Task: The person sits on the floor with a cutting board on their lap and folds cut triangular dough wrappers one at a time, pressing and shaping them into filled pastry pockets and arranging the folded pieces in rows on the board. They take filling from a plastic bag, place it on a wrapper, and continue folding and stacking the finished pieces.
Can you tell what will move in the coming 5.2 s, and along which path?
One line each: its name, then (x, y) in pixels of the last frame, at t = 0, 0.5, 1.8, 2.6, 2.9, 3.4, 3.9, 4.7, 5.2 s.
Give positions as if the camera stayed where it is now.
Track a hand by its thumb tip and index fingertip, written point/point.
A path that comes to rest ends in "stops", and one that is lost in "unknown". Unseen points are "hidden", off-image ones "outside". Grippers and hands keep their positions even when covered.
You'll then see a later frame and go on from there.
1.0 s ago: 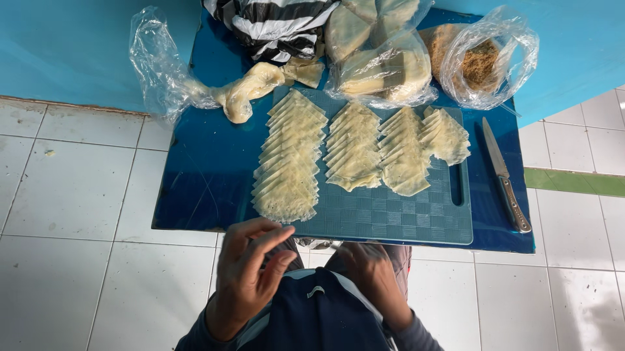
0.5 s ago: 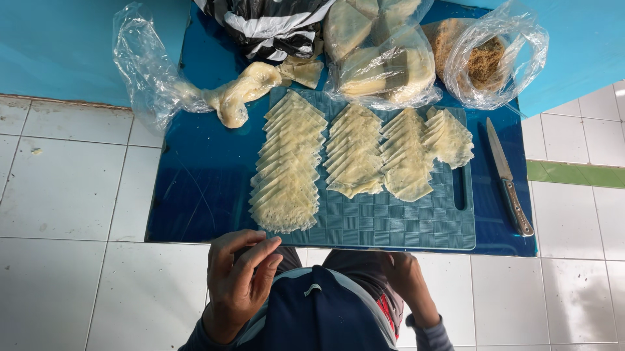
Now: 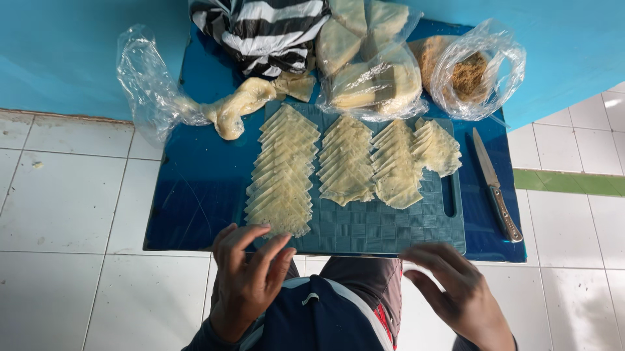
triangular dough wrapper: (278, 215) (278, 215) (273, 205) (350, 212) (348, 223) (348, 220) (348, 218) (345, 222) (343, 224)
small clear plastic spoon: (491, 116) (491, 116) (491, 116) (491, 116) (491, 116) (472, 96) (479, 90) (477, 103) (363, 228)
left hand: (291, 254)/(283, 235) (279, 244)/(271, 230) (262, 222)/(257, 207) (324, 219)/(320, 198) (326, 222)/(322, 203) (322, 220)/(320, 210) (330, 219)/(321, 205) (324, 220)/(316, 212) (320, 225)/(314, 221)
right hand: (407, 279)/(406, 257) (339, 206)/(338, 191) (284, 211)/(286, 205) (352, 235)/(346, 213) (368, 231)/(377, 217) (470, 105)/(476, 105) (481, 95)/(486, 95) (480, 112)/(479, 112) (372, 237)/(371, 230)

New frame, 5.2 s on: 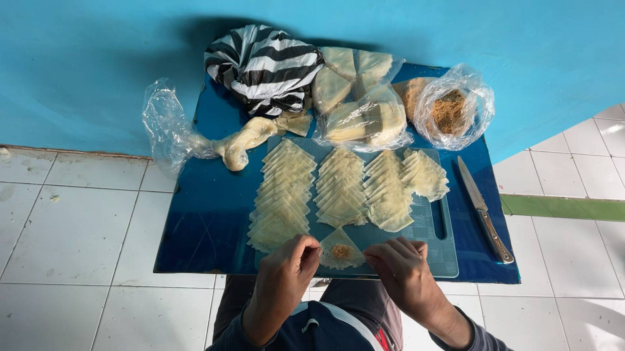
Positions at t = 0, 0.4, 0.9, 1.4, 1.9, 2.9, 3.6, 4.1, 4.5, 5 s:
small clear plastic spoon: (359, 253) (361, 256) (374, 248) (464, 129) (468, 149) stops
left hand: (320, 251)/(314, 247) (321, 252)/(314, 248) (322, 252)/(316, 248) (327, 251)/(321, 246) (328, 255)/(327, 244) (334, 260)/(336, 249) (337, 265)/(337, 255) (338, 269)/(336, 259) (336, 257)/(333, 252) (334, 273)/(333, 263)
right hand: (370, 263)/(369, 255) (378, 272)/(372, 252) (386, 254)/(385, 249) (470, 126)/(468, 126) (372, 266)/(375, 251) (349, 262)/(352, 252) (343, 279)/(343, 257) (351, 266)/(348, 254) (349, 260)/(351, 254) (342, 272)/(340, 260)

